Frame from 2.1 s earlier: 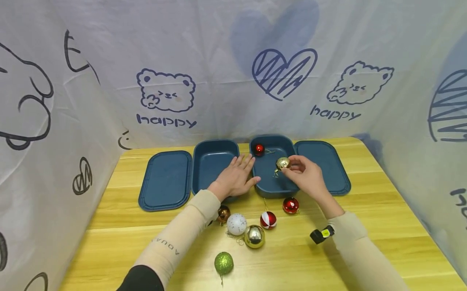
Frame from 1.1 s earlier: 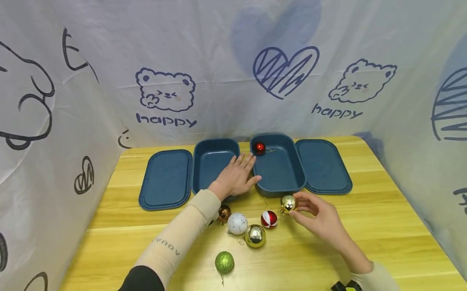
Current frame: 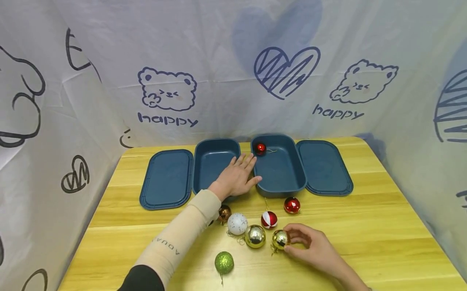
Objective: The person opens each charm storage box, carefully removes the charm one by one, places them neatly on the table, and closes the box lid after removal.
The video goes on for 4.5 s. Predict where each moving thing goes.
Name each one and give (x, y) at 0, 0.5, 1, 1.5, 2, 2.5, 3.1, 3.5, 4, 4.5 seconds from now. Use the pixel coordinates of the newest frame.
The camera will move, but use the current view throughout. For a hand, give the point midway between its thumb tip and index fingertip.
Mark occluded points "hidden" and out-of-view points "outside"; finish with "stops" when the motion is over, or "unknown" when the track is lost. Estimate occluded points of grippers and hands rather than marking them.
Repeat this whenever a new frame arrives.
right hand: (279, 234) (277, 234) (276, 232) (277, 230) (288, 197) (278, 164) (266, 150) (264, 147) (262, 147) (259, 148)

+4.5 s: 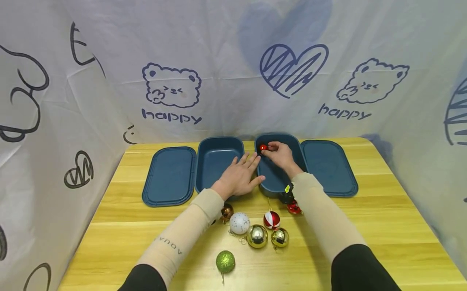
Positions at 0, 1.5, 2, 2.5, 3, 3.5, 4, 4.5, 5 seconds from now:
shiny red ball ornament: (263, 149) (267, 150) (275, 154) (287, 167) (300, 186) (302, 204) (306, 217) (306, 229) (304, 232)
right hand: (263, 147) (265, 151) (272, 154) (284, 168) (296, 185) (298, 201) (301, 214) (302, 224) (301, 227)

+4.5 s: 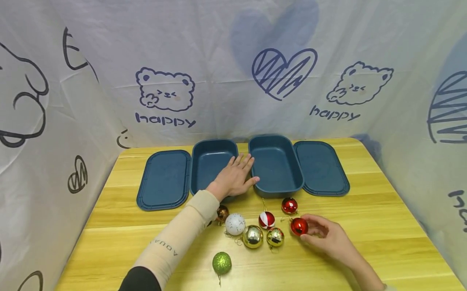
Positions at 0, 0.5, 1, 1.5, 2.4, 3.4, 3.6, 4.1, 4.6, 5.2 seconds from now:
shiny red ball ornament: (299, 227) (297, 230) (297, 229) (296, 230) (295, 237) stops
right hand: (296, 223) (295, 226) (294, 226) (295, 226) (296, 218) (271, 181) (261, 173) (244, 164) (239, 162) (236, 165)

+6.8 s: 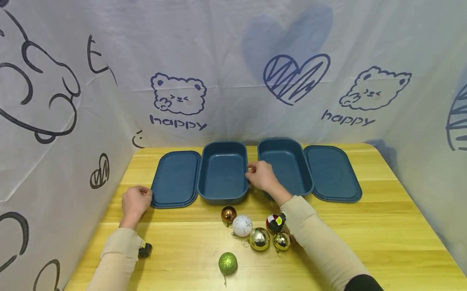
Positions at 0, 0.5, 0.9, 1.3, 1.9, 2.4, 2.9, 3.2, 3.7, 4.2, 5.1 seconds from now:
blue plastic box lid: (176, 179) (176, 179) (173, 182) (172, 181) (172, 177) (173, 173) (173, 168) (173, 164) (177, 161) (179, 161) (182, 163)
left hand: (153, 190) (150, 192) (150, 190) (150, 190) (149, 180) (153, 172) (153, 165) (155, 161) (160, 157) (164, 156) (170, 157)
right hand: (244, 167) (243, 168) (243, 168) (242, 168) (242, 169) (243, 168) (243, 169) (242, 169) (241, 169) (219, 149) (183, 137)

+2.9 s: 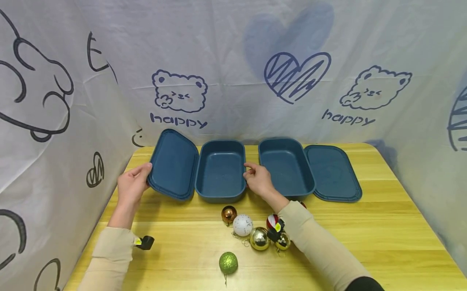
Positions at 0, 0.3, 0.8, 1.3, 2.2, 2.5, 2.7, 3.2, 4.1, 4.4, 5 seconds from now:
blue plastic box lid: (174, 165) (174, 160) (178, 158) (180, 158) (183, 159) (184, 160) (184, 160) (188, 161) (191, 161) (193, 159) (199, 158)
left hand: (153, 162) (155, 158) (161, 154) (165, 153) (170, 154) (172, 154) (174, 155) (179, 156) (188, 160) (191, 161) (199, 163)
right hand: (243, 167) (242, 167) (241, 167) (219, 147) (184, 134) (180, 134) (179, 135) (183, 137) (192, 141) (195, 141) (201, 142)

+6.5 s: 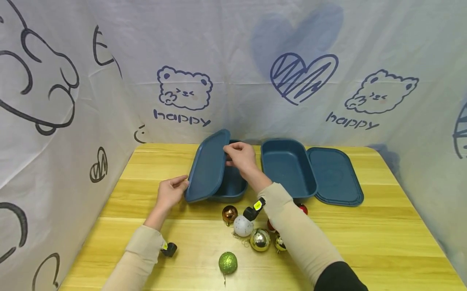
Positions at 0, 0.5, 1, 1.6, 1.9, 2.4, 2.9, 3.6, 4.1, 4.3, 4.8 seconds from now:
blue plastic box lid: (208, 166) (213, 167) (218, 168) (222, 168) stops
left hand: (189, 177) (190, 174) (194, 172) (198, 171) stops
right hand: (224, 148) (235, 154) (240, 156) stops

